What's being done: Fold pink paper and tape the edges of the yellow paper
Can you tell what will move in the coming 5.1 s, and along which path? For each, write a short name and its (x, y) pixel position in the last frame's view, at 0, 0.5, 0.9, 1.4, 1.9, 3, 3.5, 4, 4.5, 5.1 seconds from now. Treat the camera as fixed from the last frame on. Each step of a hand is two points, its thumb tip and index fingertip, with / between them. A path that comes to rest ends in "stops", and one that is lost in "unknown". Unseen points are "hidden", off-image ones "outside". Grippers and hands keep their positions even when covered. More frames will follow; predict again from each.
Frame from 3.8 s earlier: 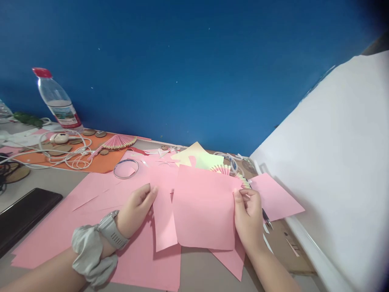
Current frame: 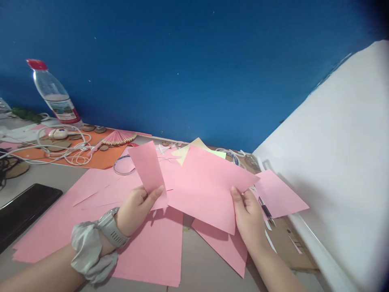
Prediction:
large pink paper sheet: (205, 188) (208, 187) (210, 186) (211, 188) (211, 187) (209, 187) (225, 179) (205, 195) (203, 197) (189, 219)
left hand: (161, 188)/(149, 205) (161, 187)/(145, 206) (156, 182)/(155, 189) (168, 202)/(168, 216) (168, 201)/(168, 212) (163, 205)/(165, 210) (166, 197)/(165, 208) (171, 205)/(167, 204) (171, 208)/(152, 218) (157, 183)/(155, 181)
right hand: (233, 188)/(230, 192) (234, 189)/(236, 199) (236, 189)/(244, 206) (236, 190)/(247, 207) (237, 189)/(247, 206) (235, 190)/(247, 207) (249, 185)/(248, 195) (231, 192)/(234, 202) (230, 188)/(230, 203) (216, 201)/(223, 217)

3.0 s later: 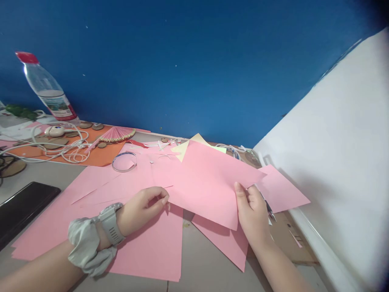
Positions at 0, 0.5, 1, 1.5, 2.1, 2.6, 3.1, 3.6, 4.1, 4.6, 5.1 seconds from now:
large pink paper sheet: (210, 183) (226, 175) (205, 191) (203, 193) (188, 216) (186, 237) (191, 243) (196, 258) stops
yellow paper sheet: hidden hidden hidden hidden (204, 183) (204, 183) (204, 183) (198, 189) (208, 184) (192, 208) (188, 204)
left hand: (162, 202)/(165, 207) (165, 194)/(165, 205) (171, 202)/(167, 201) (170, 205)/(152, 215) (156, 180)/(154, 177) (164, 192)/(155, 201) (170, 209)/(173, 193) (174, 216)/(175, 187) (173, 216)/(174, 193) (171, 206)/(173, 202) (167, 192)/(163, 197)
right hand: (236, 186)/(248, 203) (250, 181)/(249, 190) (232, 188)/(234, 198) (231, 184)/(230, 199) (217, 198)/(224, 213) (215, 199)/(214, 210) (214, 199)/(205, 198) (217, 189)/(193, 176) (220, 171)/(209, 171) (215, 185)/(219, 185) (213, 195)/(212, 200)

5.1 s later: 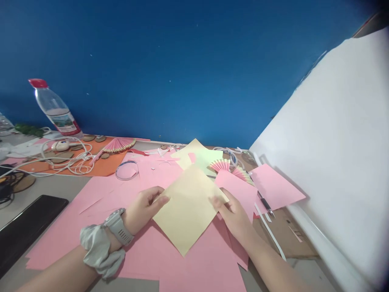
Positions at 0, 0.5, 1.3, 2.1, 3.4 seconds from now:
yellow paper sheet: (189, 207) (185, 197) (187, 190) (190, 194) (188, 194)
left hand: (168, 196)/(166, 202) (157, 182)/(157, 187) (167, 193)/(159, 202) (166, 196)/(159, 203) (166, 198)/(159, 204)
right hand: (212, 197)/(212, 201) (212, 197)/(217, 206) (214, 194)/(219, 199) (216, 199)/(225, 209) (217, 200)/(225, 210)

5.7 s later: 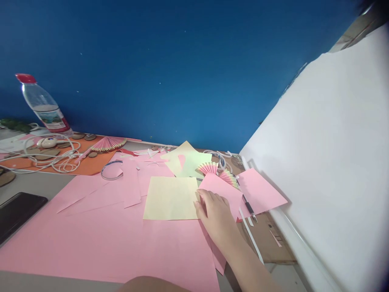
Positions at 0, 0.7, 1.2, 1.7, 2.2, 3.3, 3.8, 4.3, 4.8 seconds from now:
thin tape roll: (113, 170) (113, 170) (115, 168) (121, 179) (177, 210) (190, 209) (176, 218) (167, 204) (163, 201)
right hand: (200, 202)/(196, 199) (176, 220)/(171, 199) (180, 220)/(174, 200) (179, 220)/(174, 200) (193, 207)/(197, 215) (204, 196)/(203, 212) (203, 199)/(191, 209) (194, 215)/(191, 220) (213, 189)/(211, 195)

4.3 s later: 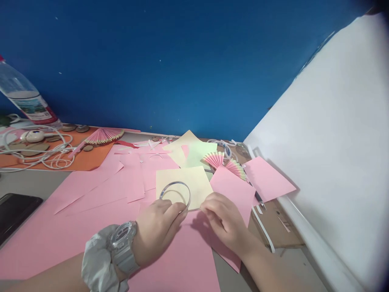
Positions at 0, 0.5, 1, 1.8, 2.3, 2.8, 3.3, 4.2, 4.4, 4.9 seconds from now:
thin tape roll: (175, 198) (171, 196) (168, 196) (168, 198) (168, 197) (167, 198) (164, 191) (151, 204) stops
left hand: (181, 214)/(182, 217) (176, 206)/(175, 215) (177, 205)/(171, 216) (177, 207)/(169, 220) (177, 206)/(169, 218) (177, 205)/(168, 219) (173, 199)/(170, 210) (158, 211)/(149, 223) stops
right hand: (206, 208)/(203, 214) (223, 180)/(221, 186) (218, 180)/(212, 187) (210, 188)/(207, 189) (215, 192)/(219, 199) (214, 194)/(220, 201) (214, 189)/(220, 196) (216, 195)/(220, 202) (217, 196)/(220, 203) (216, 194)/(218, 204)

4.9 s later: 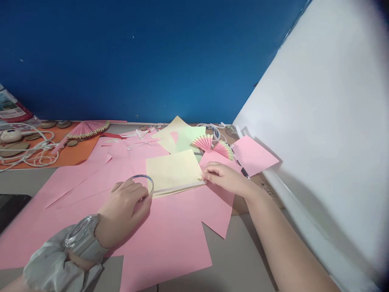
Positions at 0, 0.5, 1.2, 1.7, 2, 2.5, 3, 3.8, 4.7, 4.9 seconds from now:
left hand: (149, 196)/(141, 208) (149, 198)/(141, 209) (150, 199)/(141, 209) (148, 199)/(141, 210) (147, 202)/(140, 211) stops

